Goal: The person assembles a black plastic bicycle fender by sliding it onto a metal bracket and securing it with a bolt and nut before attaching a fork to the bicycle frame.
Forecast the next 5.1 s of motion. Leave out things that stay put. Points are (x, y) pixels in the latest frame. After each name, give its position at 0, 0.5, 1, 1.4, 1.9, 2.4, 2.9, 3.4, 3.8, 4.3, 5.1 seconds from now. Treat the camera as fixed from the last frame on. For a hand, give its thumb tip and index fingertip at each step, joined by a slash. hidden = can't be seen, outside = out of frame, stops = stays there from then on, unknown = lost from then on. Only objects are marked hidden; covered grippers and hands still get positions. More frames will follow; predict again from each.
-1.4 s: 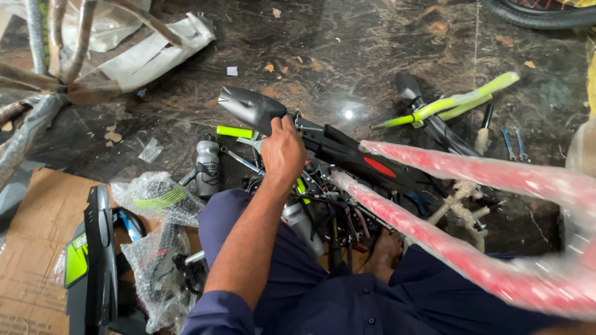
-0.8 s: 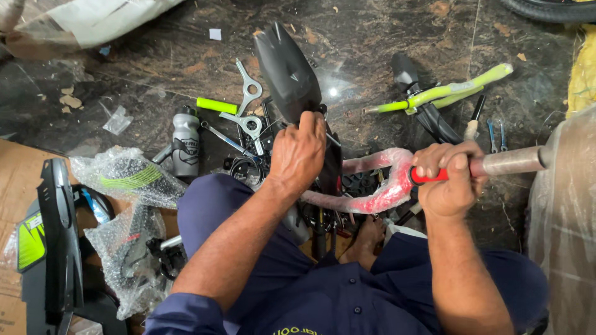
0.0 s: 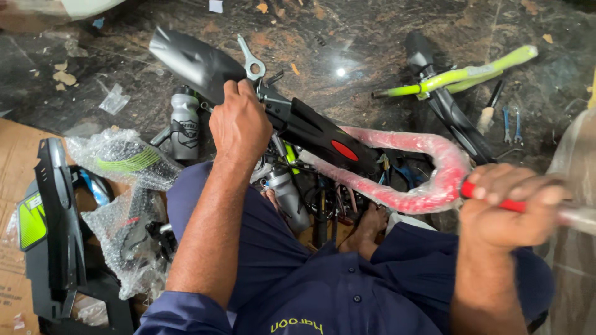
black plastic fender with red reflector: (277, 112) (283, 119) (281, 116) (297, 125) (353, 145) (374, 151) (368, 148) (361, 141) (363, 143) (360, 141) (356, 133)
red bicycle fork in plastic wrap: (450, 179) (512, 193) (505, 200) (499, 207) (417, 177) (406, 167) (402, 167) (384, 154) (383, 155) (382, 156) (370, 150)
left hand: (255, 105)/(248, 95) (257, 113)/(242, 93) (242, 103)/(226, 86) (265, 117)/(248, 105) (352, 151)/(343, 139) (370, 158)/(368, 141) (374, 158)/(372, 141) (366, 156)/(365, 143) (360, 164)/(362, 137) (361, 166)/(346, 129) (370, 162)/(358, 125)
right hand: (561, 189)/(515, 201) outside unknown

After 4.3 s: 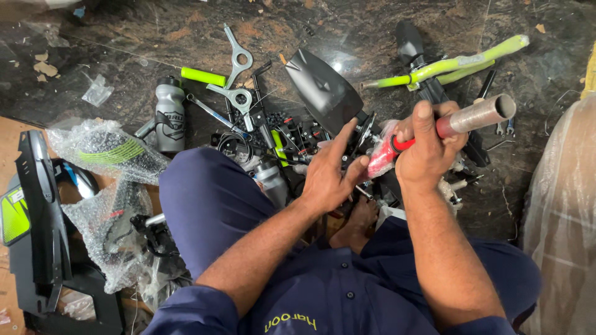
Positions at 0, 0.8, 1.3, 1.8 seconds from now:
black plastic fender with red reflector: (363, 133) (360, 125) (335, 129) (343, 138)
red bicycle fork in plastic wrap: (387, 149) (376, 142) (339, 126) (343, 125)
left hand: (364, 159)/(349, 120) (374, 154)/(361, 116) (346, 142)/(327, 100) (347, 144)/(328, 103)
right hand: (423, 104)/(430, 124) (403, 95)/(409, 112) (345, 189)/(377, 133) (358, 129)/(364, 124)

